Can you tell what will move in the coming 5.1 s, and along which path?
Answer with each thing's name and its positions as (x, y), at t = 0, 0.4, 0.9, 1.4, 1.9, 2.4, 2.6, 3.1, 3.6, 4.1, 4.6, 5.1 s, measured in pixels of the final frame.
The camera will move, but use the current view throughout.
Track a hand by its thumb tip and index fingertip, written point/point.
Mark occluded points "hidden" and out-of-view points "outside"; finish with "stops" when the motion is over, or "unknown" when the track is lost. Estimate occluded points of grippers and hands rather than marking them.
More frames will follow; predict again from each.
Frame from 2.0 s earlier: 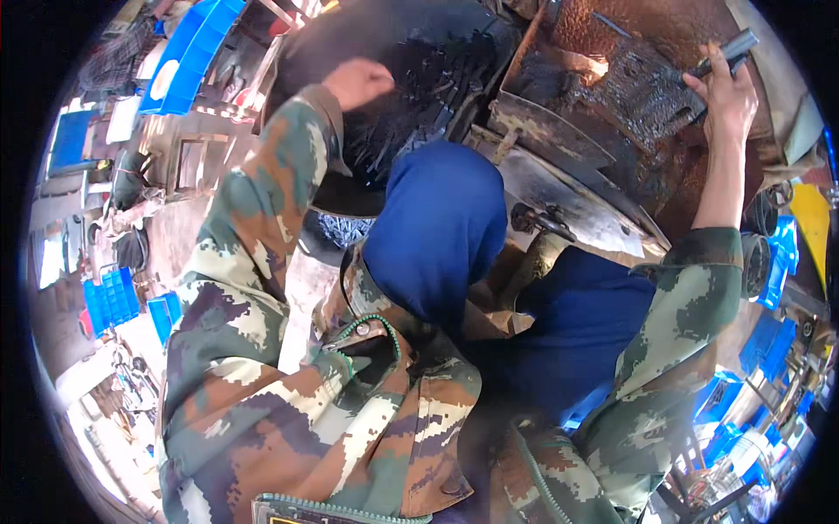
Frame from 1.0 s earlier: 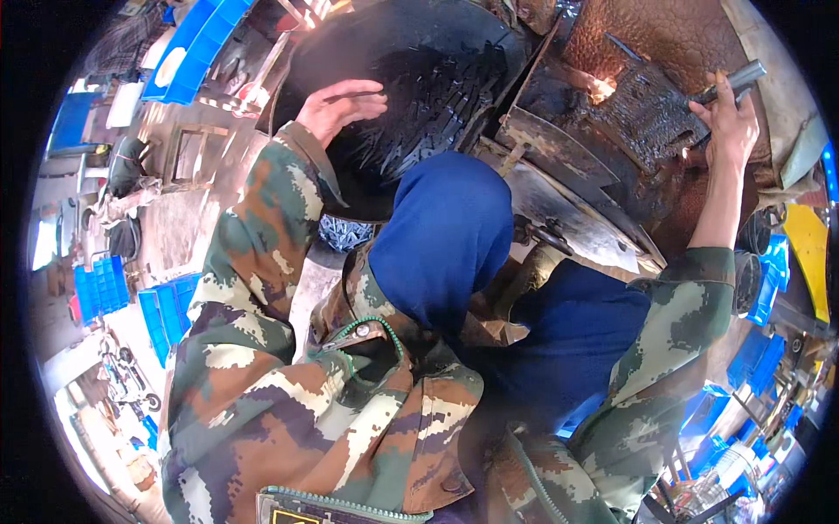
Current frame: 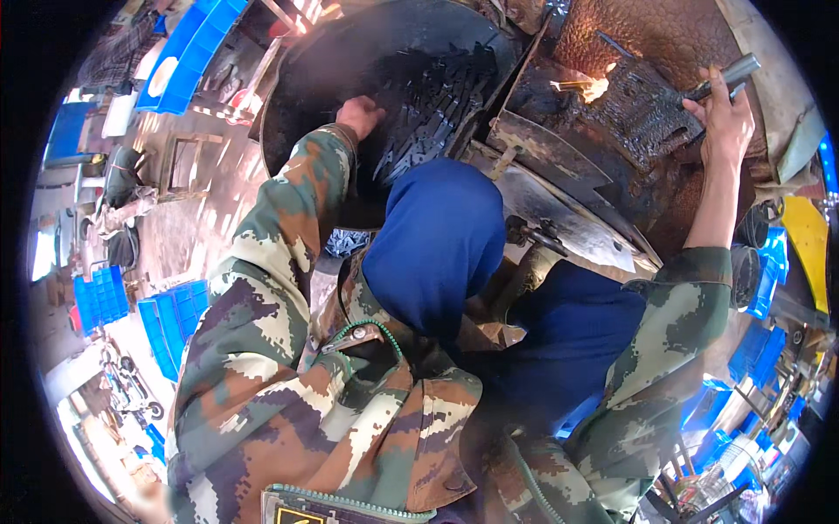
metal clamp plate with lever handle: (666, 105) (657, 99) (663, 105) (672, 112) (676, 108) (670, 110) (659, 126) (657, 136) (662, 120) (660, 117) (657, 118) (665, 118)
dark steel shear blade: hidden hidden (440, 39) (684, 53) (657, 67) hidden hidden hidden hidden hidden hidden (649, 67)
dark steel shear blade: hidden hidden (456, 29) (700, 60) (669, 70) hidden hidden hidden hidden hidden hidden hidden
bunch of steel shear blades: (735, 90) (730, 81) (726, 84) (718, 84) (717, 78) hidden hidden hidden hidden hidden hidden hidden
left hand: (377, 111)/(366, 107) (355, 105)/(349, 100) (430, 57)/(450, 50) (681, 56)/(680, 72) (651, 67)/(656, 87) (649, 52)/(657, 75) (651, 55)/(655, 75) (655, 70)/(651, 90) (652, 69)/(650, 80) (655, 74)/(649, 83) (651, 61)/(648, 76) (662, 90)/(651, 91)
right hand: (710, 66)/(704, 69) (706, 63)/(700, 65) (706, 64)/(701, 67) (697, 61)/(696, 68) (699, 56)/(699, 62) (707, 53)/(704, 59) (707, 48)/(705, 53) (706, 52)/(706, 54) (707, 54)/(710, 54) (708, 55)/(712, 57) (704, 54)/(707, 56) (702, 63)/(697, 67)

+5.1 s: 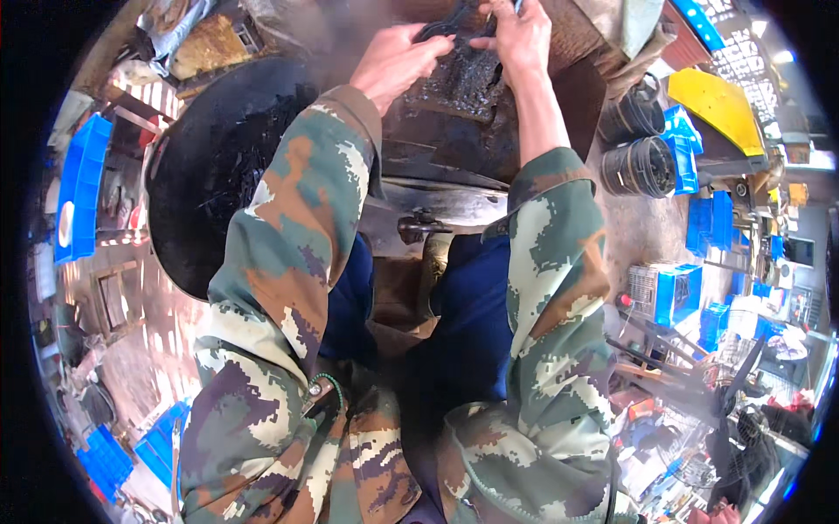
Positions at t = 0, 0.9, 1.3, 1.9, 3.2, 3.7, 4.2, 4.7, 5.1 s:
metal clamp plate with lever handle: (477, 63) (445, 149) (445, 149) (445, 149) (445, 149) (445, 149) (462, 132) (474, 73) (470, 67)
dark steel shear blade: (407, 15) (407, 15) (407, 15) (479, 82) (514, 109) hidden hidden hidden hidden
dark steel shear blade: (443, 26) (423, 66) (433, 54) (423, 52) (439, 79) (435, 81) hidden hidden hidden
bunch of steel shear blades: hidden (464, 161) (512, 80) (515, 93) (531, 126) (478, 173) (473, 181) (521, 29) (513, 21)
left hand: (453, 41)/(450, 47) (416, 72)/(405, 68) (414, 64)/(407, 65) (415, 52)/(418, 67) (418, 79)/(416, 76) (387, 57)/(382, 66) (389, 39)/(389, 47) (420, 56)/(415, 65) (422, 51)/(420, 65)
right hand: outside/(493, 0) (462, 169)/(446, 151) (482, 76)/(474, 76) (498, 68)/(487, 69) (539, 73)/(522, 81) (474, 179)/(461, 158) (472, 177)/(455, 145) (490, 24)/(498, 29) (487, 14)/(497, 21)

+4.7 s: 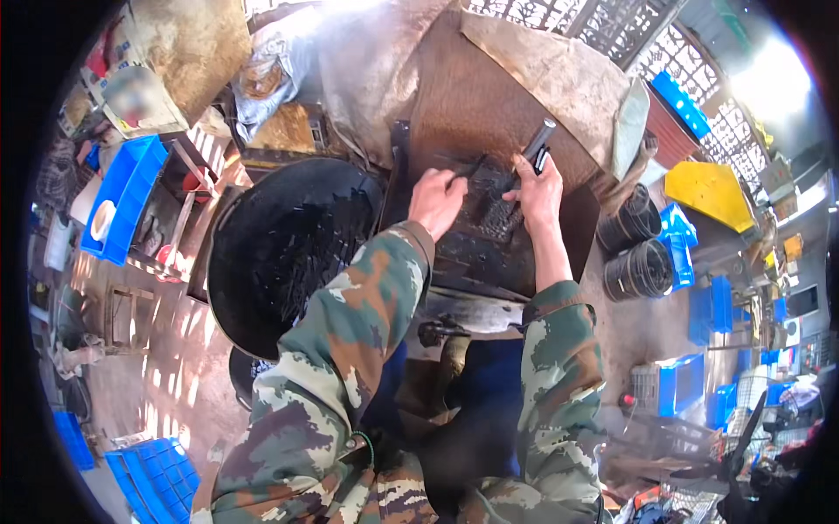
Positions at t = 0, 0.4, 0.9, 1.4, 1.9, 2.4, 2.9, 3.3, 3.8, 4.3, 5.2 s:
bunch of steel shear blades: (539, 160) (533, 152) (535, 157) (537, 142) hidden hidden hidden hidden hidden hidden hidden
left hand: (460, 181)/(454, 188) (462, 176)/(458, 188) (468, 180)/(466, 191) (470, 169)/(468, 178) (465, 160)/(462, 174) (461, 157)/(460, 171) (461, 161)/(458, 173) (465, 160)/(460, 173) (464, 161)/(459, 174) (467, 162)/(462, 173) (467, 163)/(461, 162)
right hand: (516, 156)/(521, 160) (514, 147)/(521, 152) (516, 147)/(522, 149) (518, 139)/(525, 142) (519, 131)/(523, 136) (516, 129)/(520, 133) stops

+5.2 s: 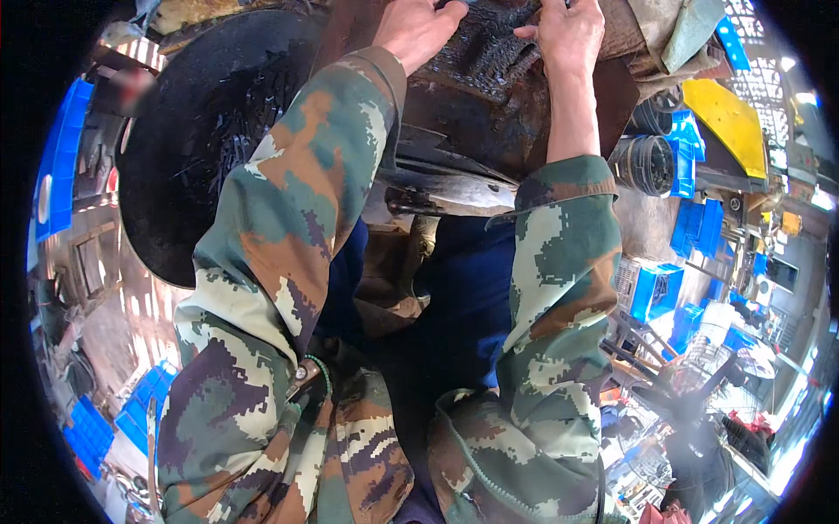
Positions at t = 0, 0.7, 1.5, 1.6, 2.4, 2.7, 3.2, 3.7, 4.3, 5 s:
metal clamp plate with lever handle: (498, 50) (498, 51) (500, 54) (510, 67) (469, 143) stops
dark steel shear blade: hidden hidden hidden hidden hidden (477, 76) (519, 58) (520, 77) (543, 79) hidden
dark steel shear blade: (446, 4) (442, 6) outside outside (441, 46) (460, 30) (499, 25) (454, 55) (463, 64) hidden
bunch of steel shear blades: hidden hidden (550, 4) (551, 31) (505, 116) (554, 85) (550, 85) (570, 84) (564, 121) (519, 132)
left hand: (459, 5)/(451, 4) (459, 9)/(453, 8) (454, 2)/(449, 7) (452, 1)/(450, 6) (426, 53)/(421, 43) (438, 38)/(429, 37) (485, 37)/(486, 54) (425, 55)/(429, 55) (428, 58)/(442, 52) (413, 29)/(408, 25)
right hand: outside outside outside (510, 23)/(516, 20) (485, 131)/(478, 115) (528, 77)/(520, 72) (539, 50)/(527, 47) (547, 70)/(533, 70) (583, 73)/(560, 69) (495, 125)/(492, 115)

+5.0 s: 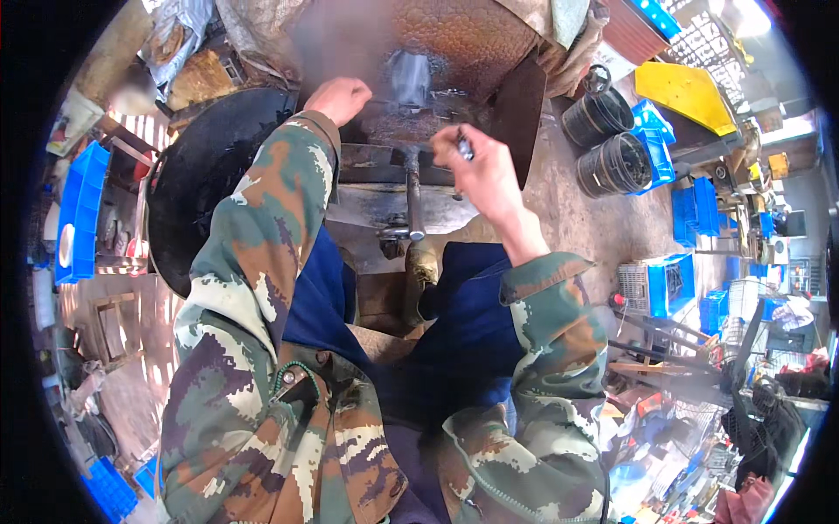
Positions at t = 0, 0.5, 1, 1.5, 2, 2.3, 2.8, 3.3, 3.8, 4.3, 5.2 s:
metal clamp plate with lever handle: (410, 155) (419, 154) (446, 83) (441, 83) (434, 72) (432, 72) (441, 74) (437, 76) stops
bunch of steel shear blades: (464, 149) (434, 214) (501, 48) (497, 27) (494, 24) (493, 23) (502, 26) (493, 26) (494, 26) (490, 23) (489, 22)
left hand: (372, 94)/(369, 92) (375, 79)/(369, 84) (410, 52)/(403, 46) (414, 45)/(411, 44) (219, 170)/(217, 161) (224, 224)/(218, 207) (229, 223)/(222, 213) (217, 237)/(214, 234) (198, 219)/(197, 234) (249, 226)/(248, 216) (253, 202)/(245, 203)
right hand: (442, 148)/(440, 143) (441, 203)/(418, 180) (457, 44)/(470, 46) (463, 24)/(472, 28) (464, 19)/(469, 23) (459, 17)/(464, 20) (466, 19)/(473, 22) (461, 20)/(469, 23) stops

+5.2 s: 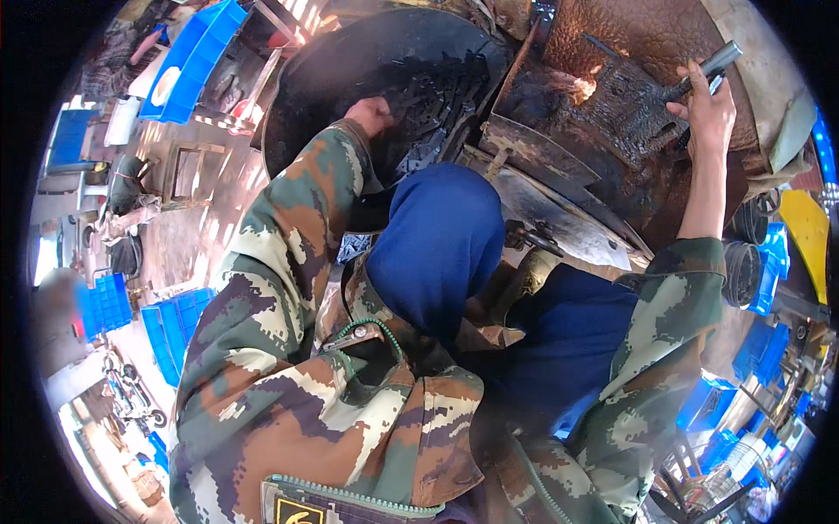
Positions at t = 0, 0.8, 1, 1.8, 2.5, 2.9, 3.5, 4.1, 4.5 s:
dark steel shear blade: hidden hidden hidden hidden (500, 52) (676, 42) (637, 52) (628, 51) (623, 49)
left hand: (391, 120)/(382, 117) (382, 129)/(384, 113) (376, 128)/(380, 112) (387, 115)/(385, 103) (478, 51)/(487, 58) (662, 51)/(659, 66) (632, 65)/(635, 69) (635, 61)/(636, 65) (633, 67)/(633, 73)

